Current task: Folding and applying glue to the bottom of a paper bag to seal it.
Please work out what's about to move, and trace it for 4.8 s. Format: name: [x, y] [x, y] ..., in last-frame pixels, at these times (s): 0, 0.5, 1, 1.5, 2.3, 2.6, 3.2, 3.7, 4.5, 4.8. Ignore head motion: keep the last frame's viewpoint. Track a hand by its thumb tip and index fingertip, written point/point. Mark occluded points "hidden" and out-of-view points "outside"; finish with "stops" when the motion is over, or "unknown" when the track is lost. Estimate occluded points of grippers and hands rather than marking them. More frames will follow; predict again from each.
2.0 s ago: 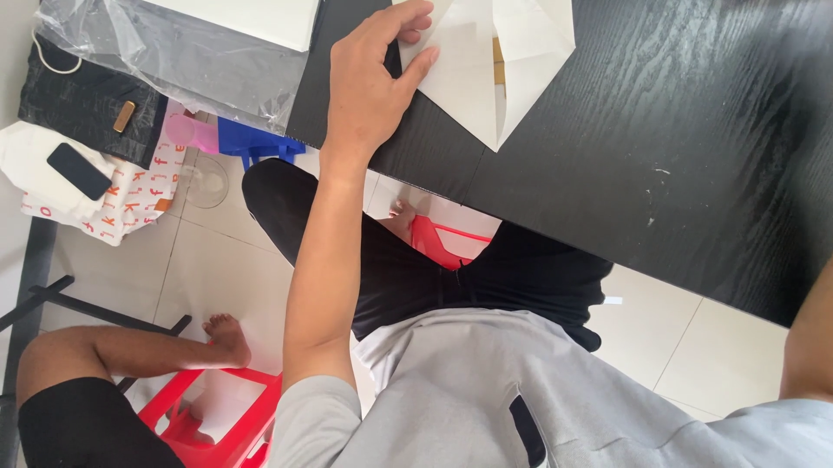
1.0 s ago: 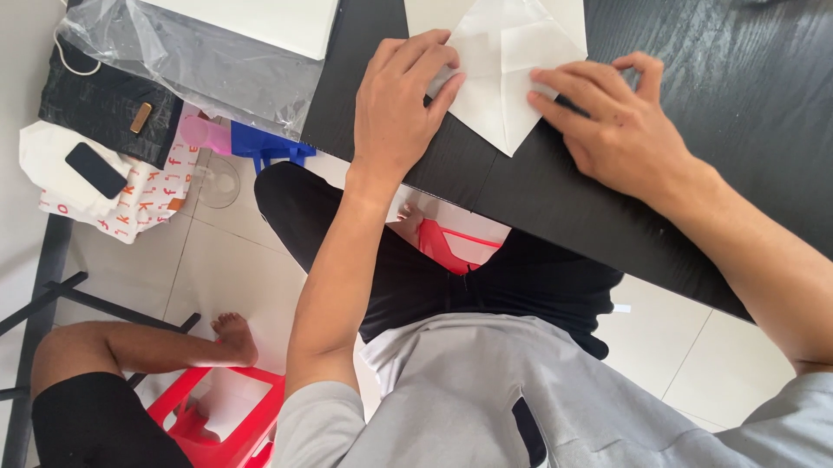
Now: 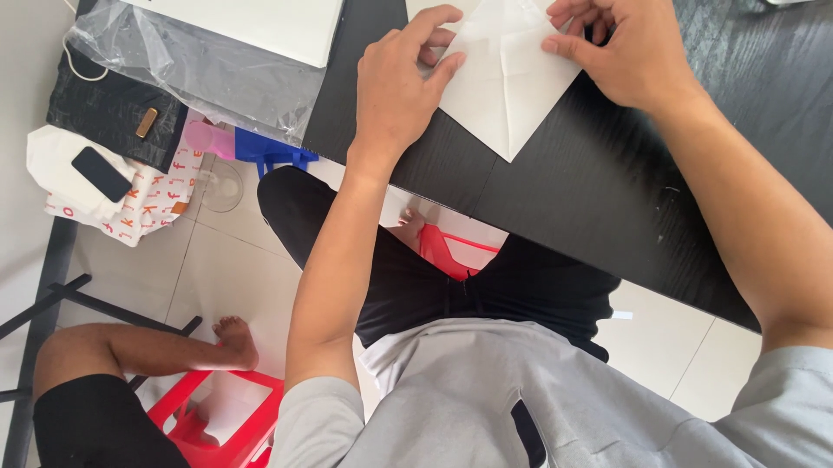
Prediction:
left hand: [460, 55]/[457, 21] [455, 49]/[463, 18] [456, 46]/[481, 5] [448, 58]/[481, 50] [442, 62]/[476, 49] [441, 67]/[484, 66] [456, 91]/[492, 81] [462, 104]/[485, 95] [459, 101]/[491, 100] [444, 95]/[476, 78]
right hand: [545, 43]/[555, 18] [550, 39]/[547, 19] [553, 42]/[547, 14] [553, 41]/[527, 39] [553, 49]/[519, 64] [554, 60]/[507, 79] [556, 80]/[500, 83] [554, 85]/[509, 91] [550, 76]/[513, 87] [560, 76]/[526, 86]

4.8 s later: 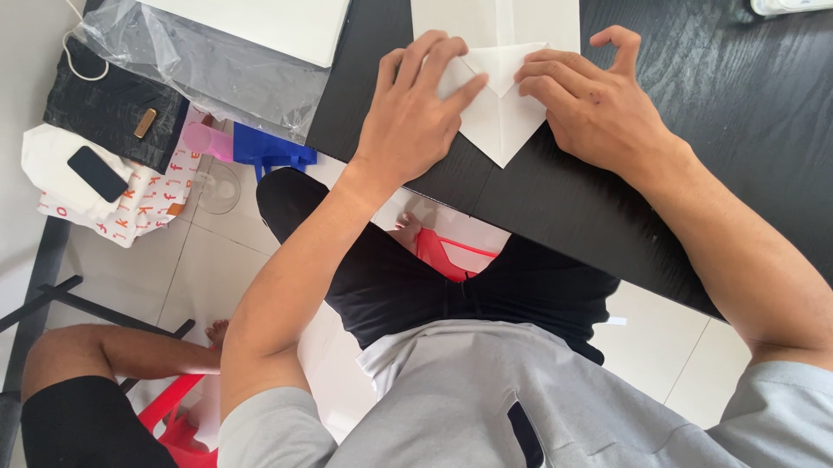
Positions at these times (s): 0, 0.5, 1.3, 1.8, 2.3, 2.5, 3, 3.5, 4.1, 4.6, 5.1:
white paper bag with brown band: [498, 60] [499, 64] [499, 59] [500, 59] [500, 59] [498, 61] [497, 63] [501, 62] [500, 64] [499, 57] [499, 36]
left hand: [447, 96]/[479, 80] [443, 100]/[472, 67] [468, 96]/[495, 81] [458, 108]/[464, 105] [469, 154]/[474, 117] [474, 172]/[480, 133] [492, 181]/[493, 165] [475, 157]/[481, 153] [475, 166]/[486, 155] [484, 170]/[479, 126] [486, 184]/[487, 130]
right hand: [559, 80]/[527, 88] [563, 81]/[534, 92] [584, 83]/[539, 73] [566, 118]/[539, 113] [559, 126]/[533, 110] [564, 130]/[561, 120] [581, 116]/[605, 125] [567, 136]/[587, 152] [532, 181]/[545, 189] [534, 164]/[523, 114] [507, 233]/[493, 172]

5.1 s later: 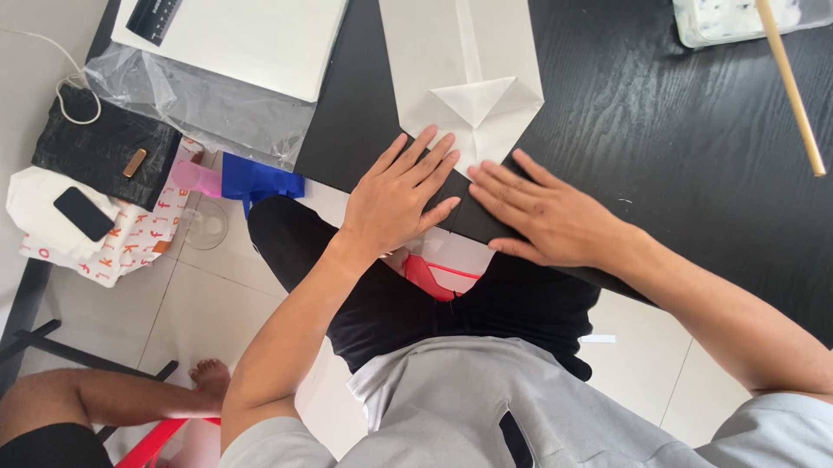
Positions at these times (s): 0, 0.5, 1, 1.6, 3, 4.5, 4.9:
white paper bag with brown band: [463, 72] [462, 91] [475, 148] [475, 150] [458, 67] [479, 95] [485, 111]
left hand: [462, 201]/[460, 153] [455, 236]/[452, 198] [426, 249]/[435, 246] [439, 257]/[447, 256] [530, 99]/[534, 117] [462, 172]/[469, 151] [476, 236]/[481, 213]
right hand: [484, 245]/[467, 189] [493, 261]/[492, 196] [505, 242]/[503, 243] [506, 255]/[506, 252] [568, 158]/[576, 150] [515, 199]/[496, 165] [517, 254]/[484, 221]

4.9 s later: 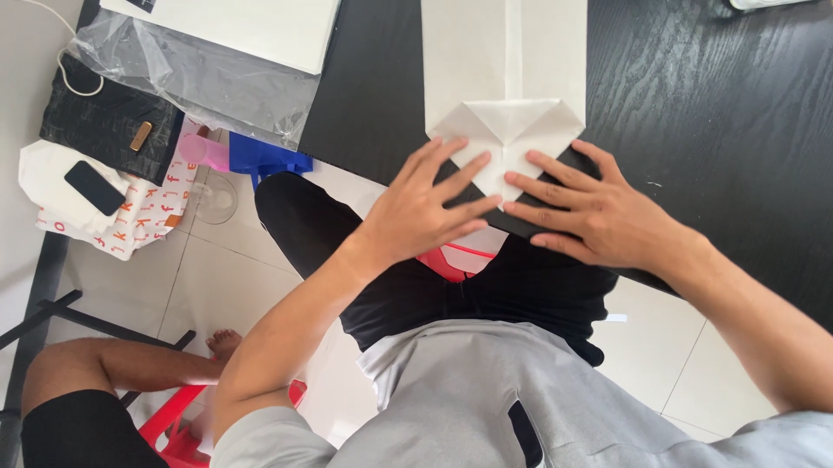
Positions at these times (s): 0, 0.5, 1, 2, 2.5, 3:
white paper bag with brown band: [505, 83] [523, 126] [518, 135] [487, 89] [475, 61] [476, 54]
left hand: [491, 222]/[497, 197] [472, 237]/[483, 232] [473, 249]/[478, 249] [477, 165]/[473, 167] [456, 124]/[467, 131] [459, 119]/[485, 105]
right hand: [535, 241]/[501, 205] [546, 264]/[535, 251] [538, 246]/[538, 245] [538, 152]/[540, 148] [534, 113]/[533, 117] [494, 185]/[492, 144]

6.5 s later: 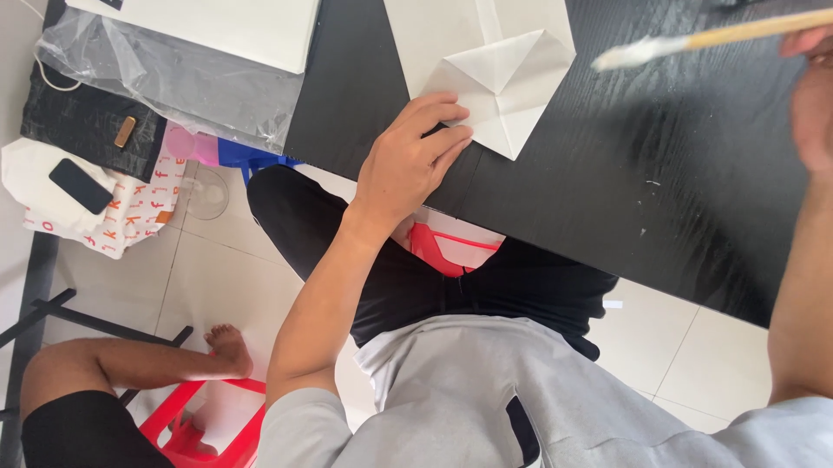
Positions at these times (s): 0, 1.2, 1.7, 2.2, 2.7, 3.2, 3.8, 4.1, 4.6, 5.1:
wooden-handled glue brush: [729, 35] [682, 144] [683, 165] [687, 156] [679, 172] [688, 151] [681, 169] [681, 167] [680, 165] [685, 156]
right hand: outside/[805, 47] [726, 132]/[730, 138] [704, 162]/[691, 163] [719, 155]/[703, 159] [705, 169]/[689, 171] [721, 153]/[708, 155] [710, 167]/[692, 170] [713, 160]/[683, 177] [713, 161]/[676, 178] [718, 155]/[706, 157]

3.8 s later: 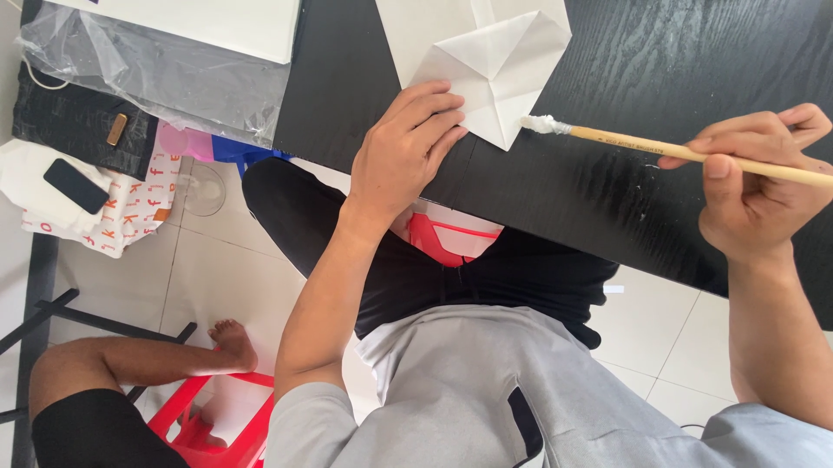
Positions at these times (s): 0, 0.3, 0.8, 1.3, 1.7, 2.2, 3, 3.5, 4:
wooden-handled glue brush: [683, 153] [682, 151] [682, 149] [687, 140] [680, 155] [690, 140] [677, 153] [698, 132] [699, 130]
right hand: [714, 151]/[694, 154] [717, 143]/[685, 161] [716, 144]/[677, 163] [722, 138]/[709, 140] [711, 150]/[698, 157] [714, 135]/[700, 144] [699, 147]/[685, 159] [728, 136]/[722, 127] [750, 133]/[732, 131]

